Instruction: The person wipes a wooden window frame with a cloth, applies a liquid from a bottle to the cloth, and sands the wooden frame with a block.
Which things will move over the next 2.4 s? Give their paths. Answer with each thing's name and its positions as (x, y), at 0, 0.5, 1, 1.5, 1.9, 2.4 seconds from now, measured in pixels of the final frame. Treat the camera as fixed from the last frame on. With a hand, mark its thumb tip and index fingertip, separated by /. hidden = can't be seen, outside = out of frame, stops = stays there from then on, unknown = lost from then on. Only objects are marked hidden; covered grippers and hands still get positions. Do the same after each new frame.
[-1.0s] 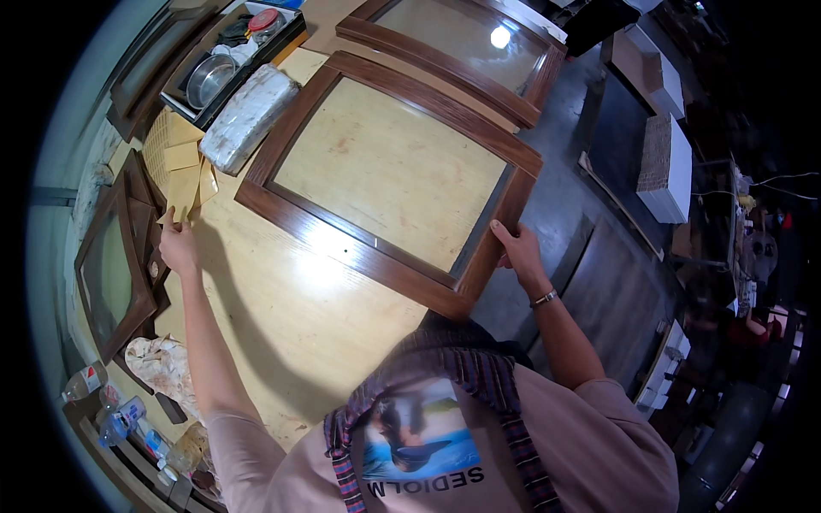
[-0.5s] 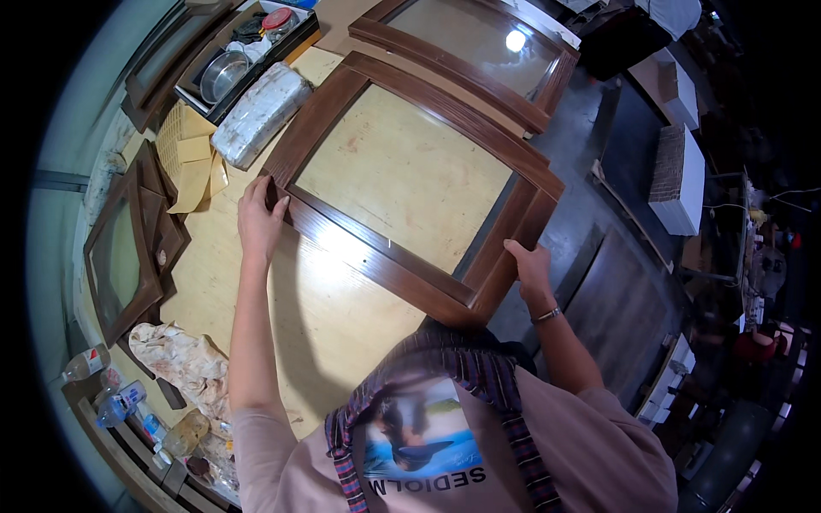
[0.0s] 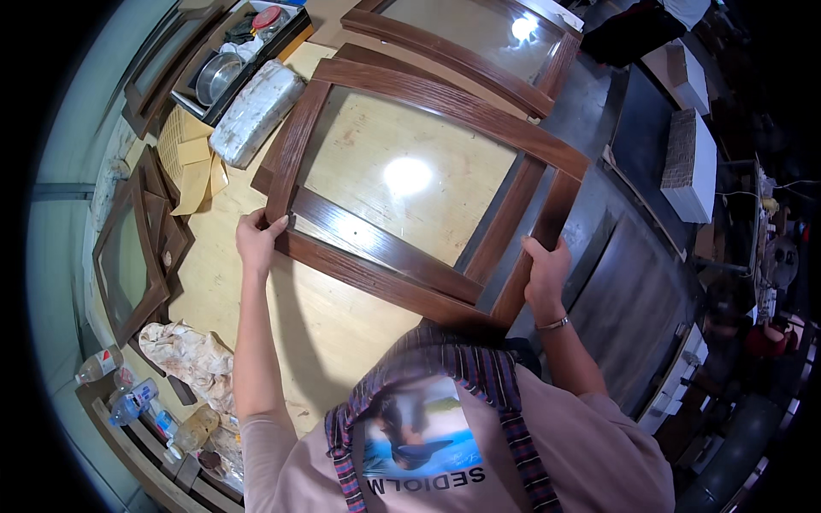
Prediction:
brown wooden frame with glass pane: (418, 190) (412, 180) (420, 191) (416, 194) (412, 170) (404, 165)
left hand: (284, 219)/(272, 211) (320, 161)/(317, 161) (310, 270)/(310, 269) (326, 258)/(322, 266) (322, 220)/(319, 236) (323, 220)/(320, 236)
right hand: (527, 238)/(535, 231) (504, 225)/(511, 218) (519, 231)/(525, 226) (518, 233)/(522, 227) (506, 210)/(508, 210) (501, 210)/(521, 228)

